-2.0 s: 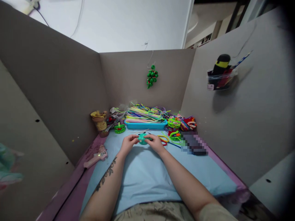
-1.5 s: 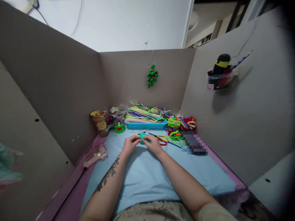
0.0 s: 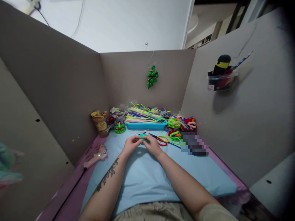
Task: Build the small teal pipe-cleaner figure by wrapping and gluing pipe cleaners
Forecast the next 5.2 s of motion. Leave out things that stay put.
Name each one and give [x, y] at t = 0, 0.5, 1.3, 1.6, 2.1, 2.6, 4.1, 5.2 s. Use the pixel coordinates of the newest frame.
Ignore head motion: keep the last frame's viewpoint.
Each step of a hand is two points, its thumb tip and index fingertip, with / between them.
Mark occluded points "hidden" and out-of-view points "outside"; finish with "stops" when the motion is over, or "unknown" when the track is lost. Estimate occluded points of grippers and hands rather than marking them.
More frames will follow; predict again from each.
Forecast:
left hand: [142, 141]/[141, 139] [142, 140]/[141, 141] [141, 141]/[143, 140] [140, 141]/[142, 140] [140, 141]/[142, 141] [140, 140]/[142, 140] [137, 143]/[138, 135] [139, 137]/[139, 133]
right hand: [143, 141]/[141, 139] [143, 141]/[141, 139] [143, 141]/[140, 139] [143, 141]/[141, 139] [144, 140]/[141, 140] [144, 140]/[141, 139] [149, 135]/[148, 137] [145, 138]/[143, 137]

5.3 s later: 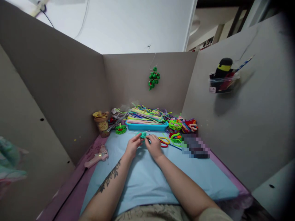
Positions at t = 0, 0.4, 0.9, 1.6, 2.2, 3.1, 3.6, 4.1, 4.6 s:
left hand: [142, 139]/[142, 134] [145, 141]/[143, 134] [145, 143]/[144, 134] [145, 143]/[144, 135] [142, 141]/[141, 135] [141, 139]/[138, 136] [140, 138]/[138, 136] [141, 139]/[137, 136] [136, 137]/[133, 134]

